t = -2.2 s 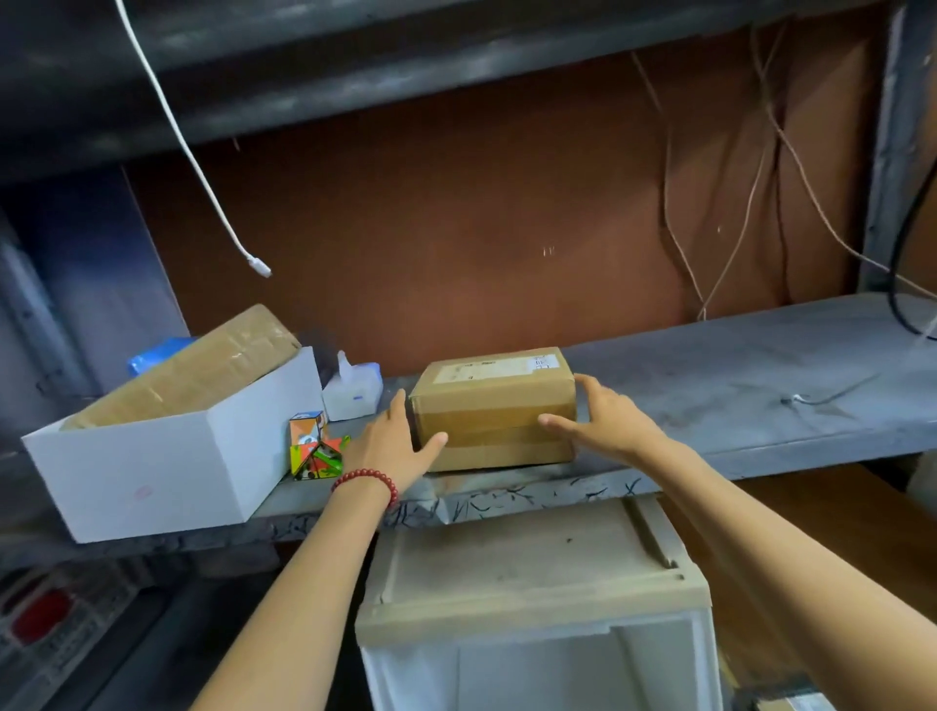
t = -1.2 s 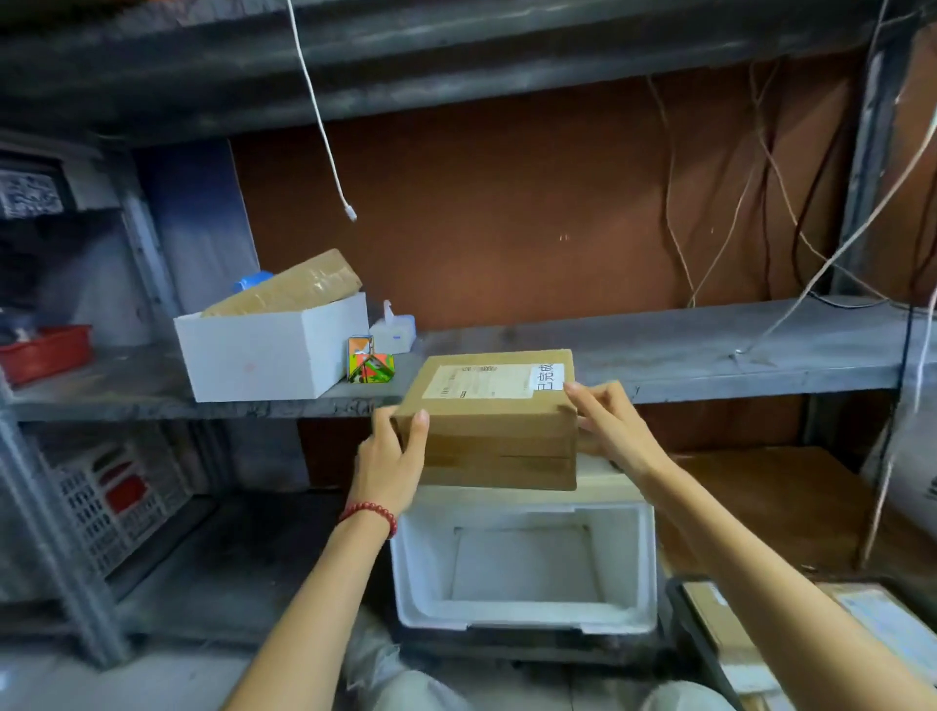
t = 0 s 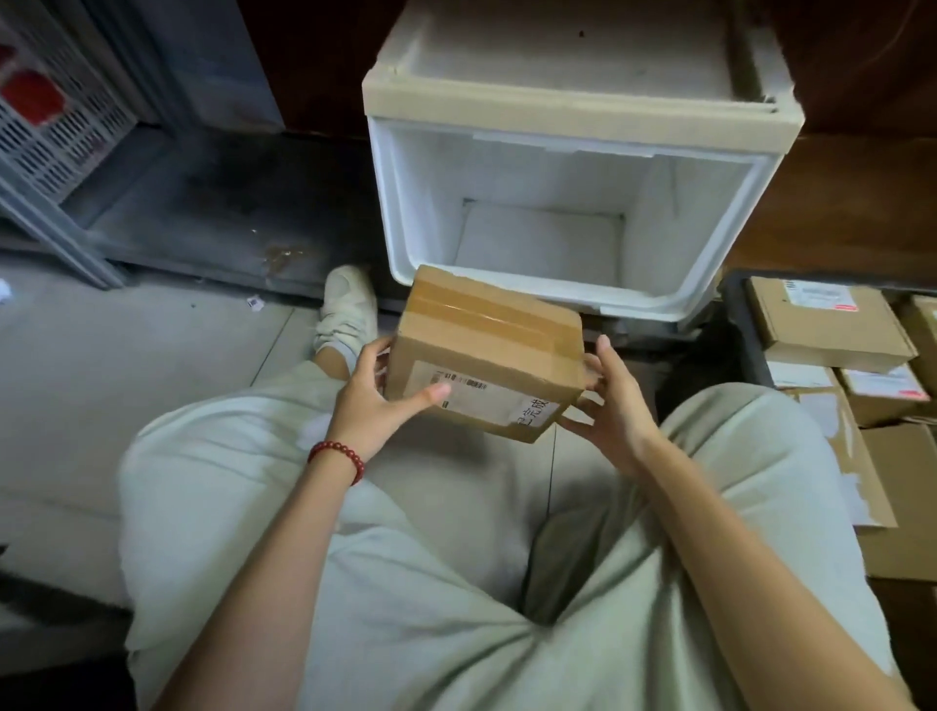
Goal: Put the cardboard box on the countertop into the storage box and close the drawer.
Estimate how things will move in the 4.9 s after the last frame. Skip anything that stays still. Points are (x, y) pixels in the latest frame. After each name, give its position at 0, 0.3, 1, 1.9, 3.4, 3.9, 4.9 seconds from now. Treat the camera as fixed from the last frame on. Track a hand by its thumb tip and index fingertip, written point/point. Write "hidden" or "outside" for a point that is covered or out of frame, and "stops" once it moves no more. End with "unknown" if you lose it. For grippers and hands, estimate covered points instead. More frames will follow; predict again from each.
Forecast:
taped cardboard box with white label: (486, 353) (497, 354) (482, 366) (819, 244) outside outside outside
left hand: (449, 388)/(404, 338) (450, 384)/(404, 358) (435, 352)/(391, 333) (854, 219)/(767, 142) outside outside (526, 141)/(520, 76)
right hand: (592, 341)/(555, 357) (588, 341)/(550, 352) (589, 342)/(556, 348) outside outside outside (631, 130)/(650, 58)

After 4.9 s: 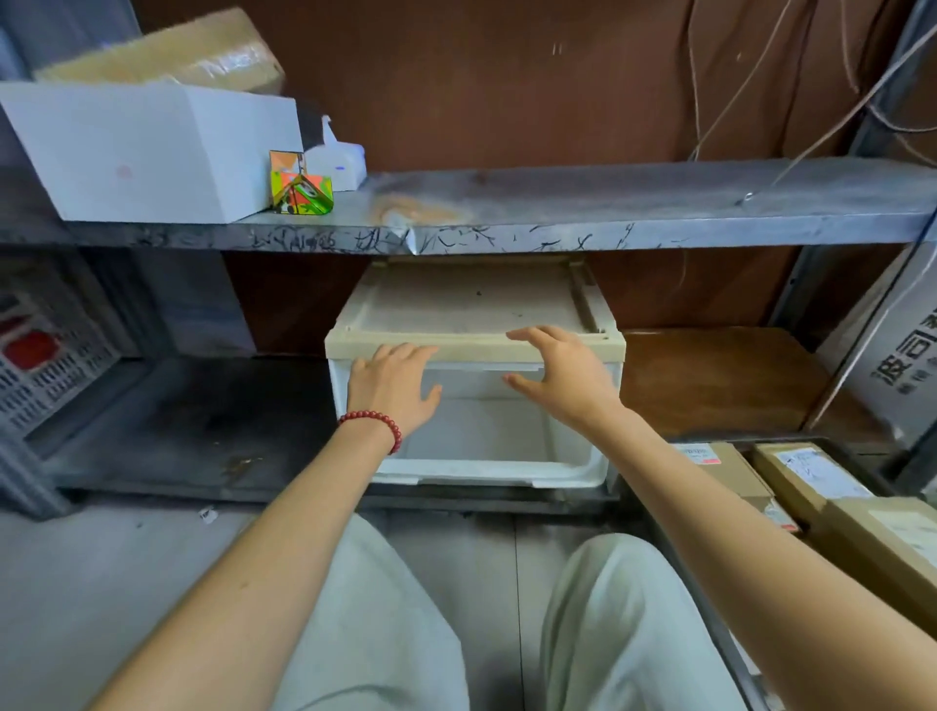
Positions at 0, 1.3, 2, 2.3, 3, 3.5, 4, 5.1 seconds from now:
translucent ribbed plastic drawer door: (474, 367) (480, 368) (476, 375) (477, 382) (476, 423) (476, 433) (476, 431) (476, 414)
left hand: (439, 378)/(432, 339) (430, 364)/(440, 352) (431, 378)/(443, 356) (437, 400)/(439, 374) (434, 497)/(436, 462) (435, 515)/(438, 480) (449, 518)/(444, 480) (465, 500)/(449, 458)
right hand: (503, 371)/(508, 329) (501, 366)/(511, 351) (504, 381)/(508, 366) (504, 402)/(513, 376) (511, 495)/(521, 457) (508, 520)/(518, 482) (507, 519)/(513, 483) (496, 507)/(509, 458)

